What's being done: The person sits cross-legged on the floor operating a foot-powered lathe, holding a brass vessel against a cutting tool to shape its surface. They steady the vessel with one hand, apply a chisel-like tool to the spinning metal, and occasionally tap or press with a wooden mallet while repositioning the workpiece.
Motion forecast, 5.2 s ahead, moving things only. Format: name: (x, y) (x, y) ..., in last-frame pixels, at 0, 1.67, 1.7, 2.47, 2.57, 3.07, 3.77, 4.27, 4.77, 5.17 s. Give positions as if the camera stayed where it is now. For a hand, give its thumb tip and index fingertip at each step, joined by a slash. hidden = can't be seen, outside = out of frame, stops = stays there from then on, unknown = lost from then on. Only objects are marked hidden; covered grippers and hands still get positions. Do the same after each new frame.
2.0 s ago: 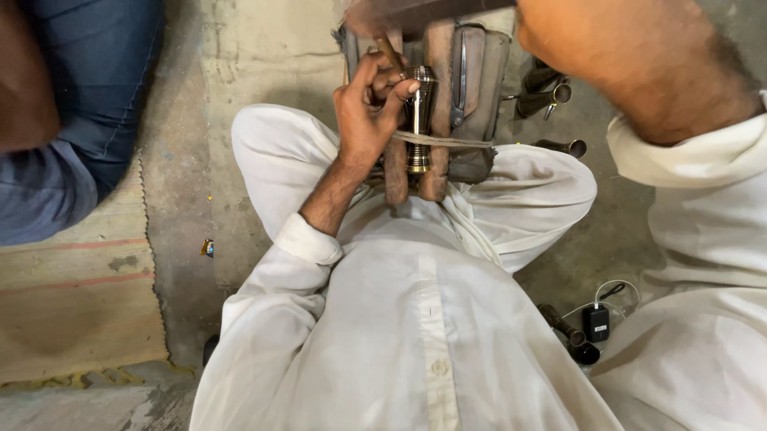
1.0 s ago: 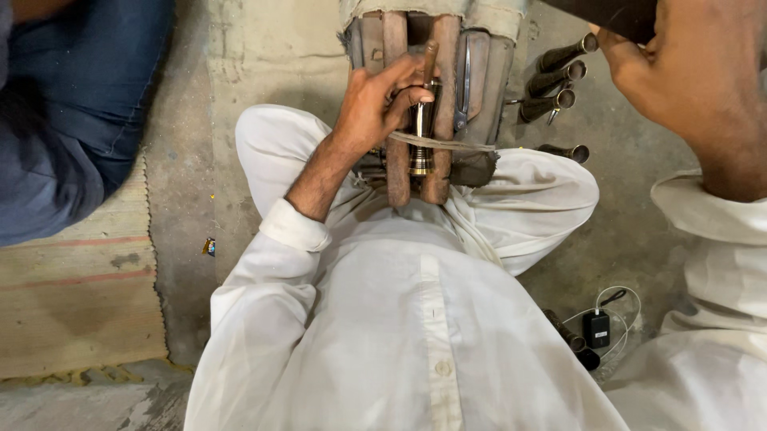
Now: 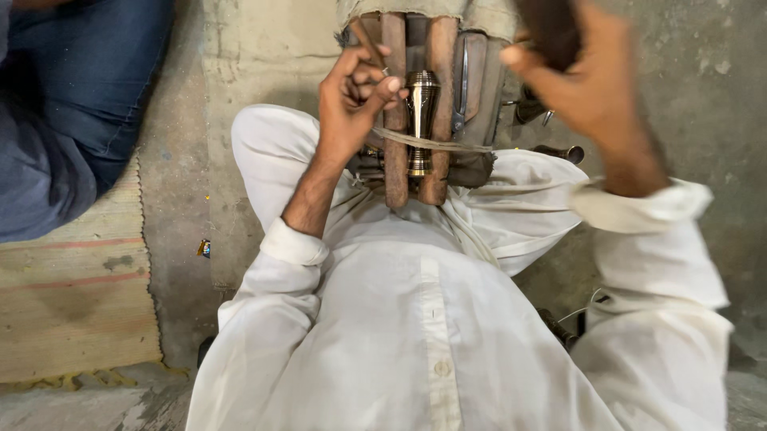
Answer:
dark wooden mallet stick: (554, 30) (520, 21) (521, 19) (523, 69) (508, 104) (511, 144) (437, 77) (444, 81) (463, 84) (553, 82)
small engraving chisel: (374, 51) (406, 77) (407, 75) (368, 76) (362, 86) (418, 88) (364, 134) (375, 101) (400, 102) (421, 107)
left hand: (397, 81)/(390, 53) (423, 95)/(399, 89) (424, 95)/(399, 90) (393, 98)/(381, 78) (384, 114)/(374, 91) (429, 119)/(417, 90) (370, 162)/(365, 139) (392, 125)/(384, 101) (421, 124)/(407, 97) (426, 128)/(420, 97)
right hand: (513, 56)/(531, 20) (539, 36)/(545, 12) (538, 36)/(547, 11) (491, 101)/(497, 86) (476, 123)/(479, 113) (490, 151)/(486, 138) (408, 106)/(449, 75) (404, 107)/(441, 66) (430, 109)/(430, 71) (538, 106)/(520, 51)

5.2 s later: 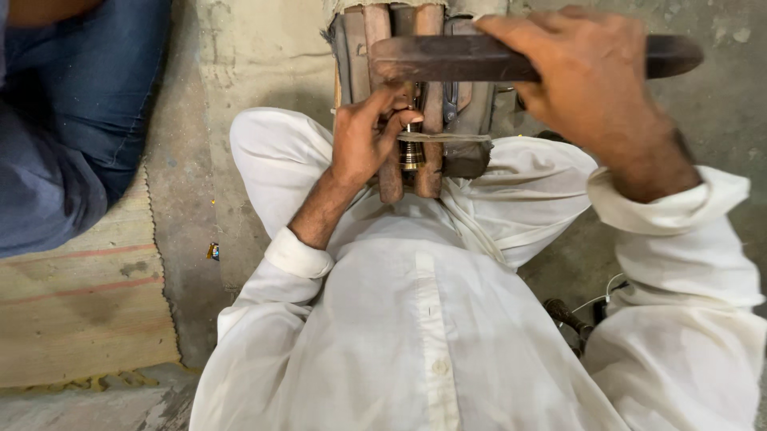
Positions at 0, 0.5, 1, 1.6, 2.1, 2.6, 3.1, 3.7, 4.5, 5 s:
dark wooden mallet stick: (533, 57) (569, 47) (538, 102) (568, 94) (584, 60) (540, 60) (549, 42) (587, 60) (594, 97) hidden
small engraving chisel: (407, 93) (415, 90) (438, 84) (446, 86) (433, 86) (383, 84) (397, 92) (431, 81) (427, 75) (378, 82)
left hand: (415, 114)/(406, 84) (417, 117)/(411, 84) (430, 110)/(429, 78) (434, 110)/(439, 81) (427, 117)/(421, 90) (405, 106)/(386, 89) (417, 106)/(396, 93) (429, 108)/(419, 76) (427, 98)/(425, 69) (399, 101)/(381, 78)
right hand: (522, 83)/(497, 28) (566, 72)/(552, 29) (520, 128)/(529, 90) (565, 101)/(571, 69) (558, 83)/(580, 42) (537, 77)/(533, 45) (555, 55)/(543, 31) (576, 79)/(579, 53) (577, 111)/(571, 80) unknown

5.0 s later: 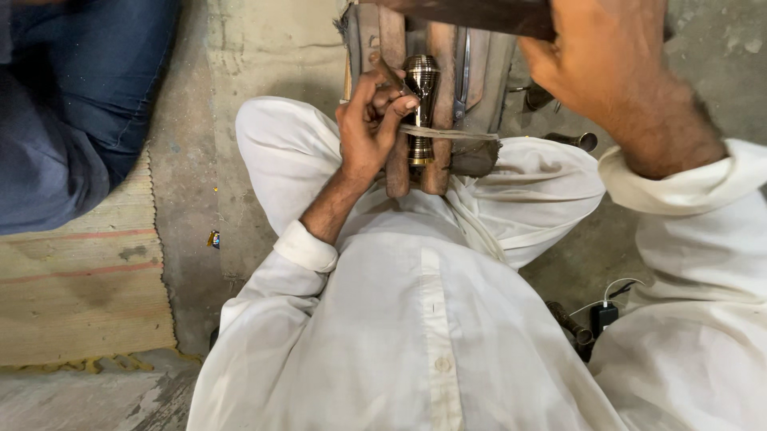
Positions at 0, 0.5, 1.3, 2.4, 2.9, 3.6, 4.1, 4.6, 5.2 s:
dark wooden mallet stick: hidden hidden (600, 41) hidden hidden (545, 18) (602, 56) (592, 79) (592, 73)
small engraving chisel: (391, 77) (405, 79) (429, 88) (397, 86) (378, 77) (422, 73) (427, 71) (453, 86) (431, 84)
left hand: (411, 97)/(394, 73) (420, 101)/(404, 74) (423, 107)/(432, 81) (409, 102)/(402, 81) (402, 93)/(388, 78) (428, 101)/(415, 70) (433, 98)/(430, 67) (445, 109)/(443, 86) (429, 106)/(432, 74)

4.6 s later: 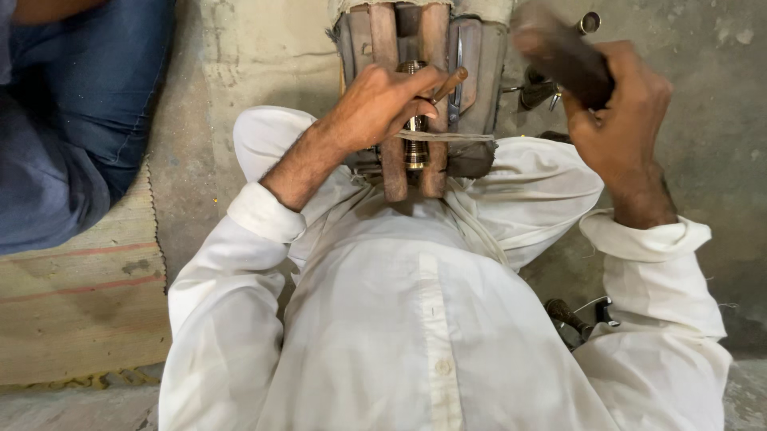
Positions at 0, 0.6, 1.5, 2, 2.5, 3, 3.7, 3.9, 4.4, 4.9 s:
dark wooden mallet stick: (584, 74) (584, 68) (544, 8) (410, 58) (442, 44) (441, 54) (498, 126) (509, 131) (581, 76) (592, 92)
small engraving chisel: (446, 87) (424, 86) (395, 77) (337, 86) (341, 88) (358, 77) (415, 34) (439, 49) (448, 58) (427, 39)
left hand: (439, 111)/(435, 88) (423, 109)/(424, 76) (409, 99)/(392, 81) (363, 105)/(350, 85) (363, 112)/(351, 85) (379, 105)/(371, 77) (418, 74)/(420, 39) (431, 78)/(435, 40) (435, 81)/(435, 52) (425, 64)/(429, 34)
right hand: (567, 86)/(586, 64) (577, 78)/(571, 50) (549, 40)/(551, 7) (387, 91)/(414, 46) (406, 82)/(398, 55) (399, 78)/(397, 56) (482, 144)/(474, 122) (491, 151)/(494, 119) (575, 91)/(580, 40) (578, 109)/(580, 63)

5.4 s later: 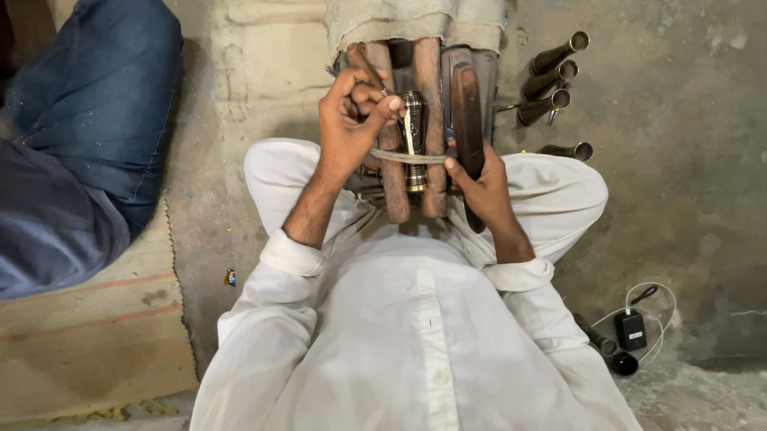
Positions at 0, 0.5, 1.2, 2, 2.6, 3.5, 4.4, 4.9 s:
dark wooden mallet stick: (470, 144) (467, 143) (469, 168) (472, 163) (467, 154) (474, 150) (488, 136) (433, 74)
small engraving chisel: (373, 75) (356, 107) (366, 118) (344, 118) (329, 208) (295, 152) (352, 90) (336, 105)
engraved brass vase: (413, 140) (412, 141) (412, 156) (411, 148) (414, 139) stops
wooden work stand with two rails: (434, 125) (431, 129) (432, 161) (431, 150) (422, 131) (428, 124) (440, 121) (440, 121)
grey rope loop: (423, 159) (420, 161) (421, 185) (416, 174) (404, 180) (425, 178) stops
left hand: (395, 100)/(384, 78) (367, 103)/(377, 101) (374, 116)/(379, 113) (355, 115)/(362, 111) (348, 204)/(344, 205) (325, 161)/(310, 140) (369, 101)/(364, 84) (356, 128)/(347, 106)
right hand: (440, 152)/(445, 134) (436, 146)/(444, 136) (436, 163)/(447, 162) (440, 159)/(450, 162) (436, 150)/(446, 156) (442, 145)/(450, 148) (466, 150)/(464, 142) (406, 92)/(431, 80)

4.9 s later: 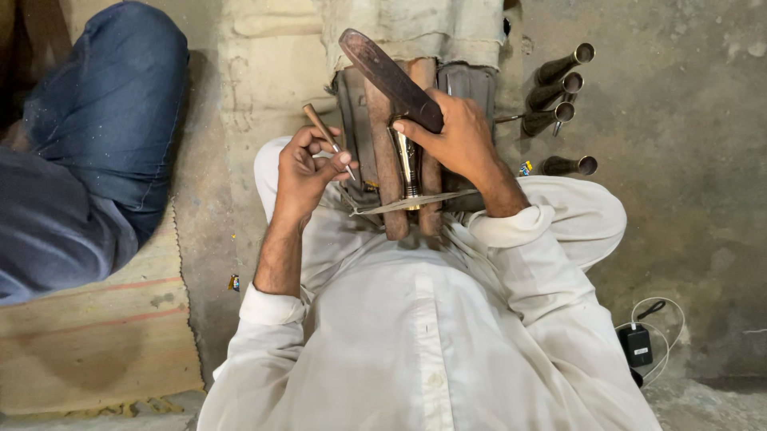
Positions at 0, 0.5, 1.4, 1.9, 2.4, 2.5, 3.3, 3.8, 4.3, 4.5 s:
dark wooden mallet stick: (419, 108) (426, 112) (567, 131) (561, 151) (569, 146) (566, 142) (568, 87) (556, 82) (568, 111) (576, 127)
small engraving chisel: (327, 135) (356, 107) (468, 111) (473, 117) (462, 105) (463, 108) (432, 104) (399, 105) (428, 108) (444, 119)
left hand: (347, 157)/(338, 135) (373, 139)/(368, 114) (443, 137)/(451, 108) (443, 141)/(463, 112) (442, 132)/(450, 101) (443, 130)/(450, 102) (430, 129)/(421, 103) (412, 126)/(394, 115) (425, 136)/(415, 112) (433, 141)/(434, 116)
right hand: (393, 127)/(419, 113) (407, 135)/(426, 117) (548, 151)/(567, 118) (541, 165)/(562, 145) (536, 156)/(556, 143) (543, 149)/(563, 127) (564, 110)/(573, 83) (539, 98)/(537, 59) (535, 129)/(557, 98) (565, 139)/(571, 109)

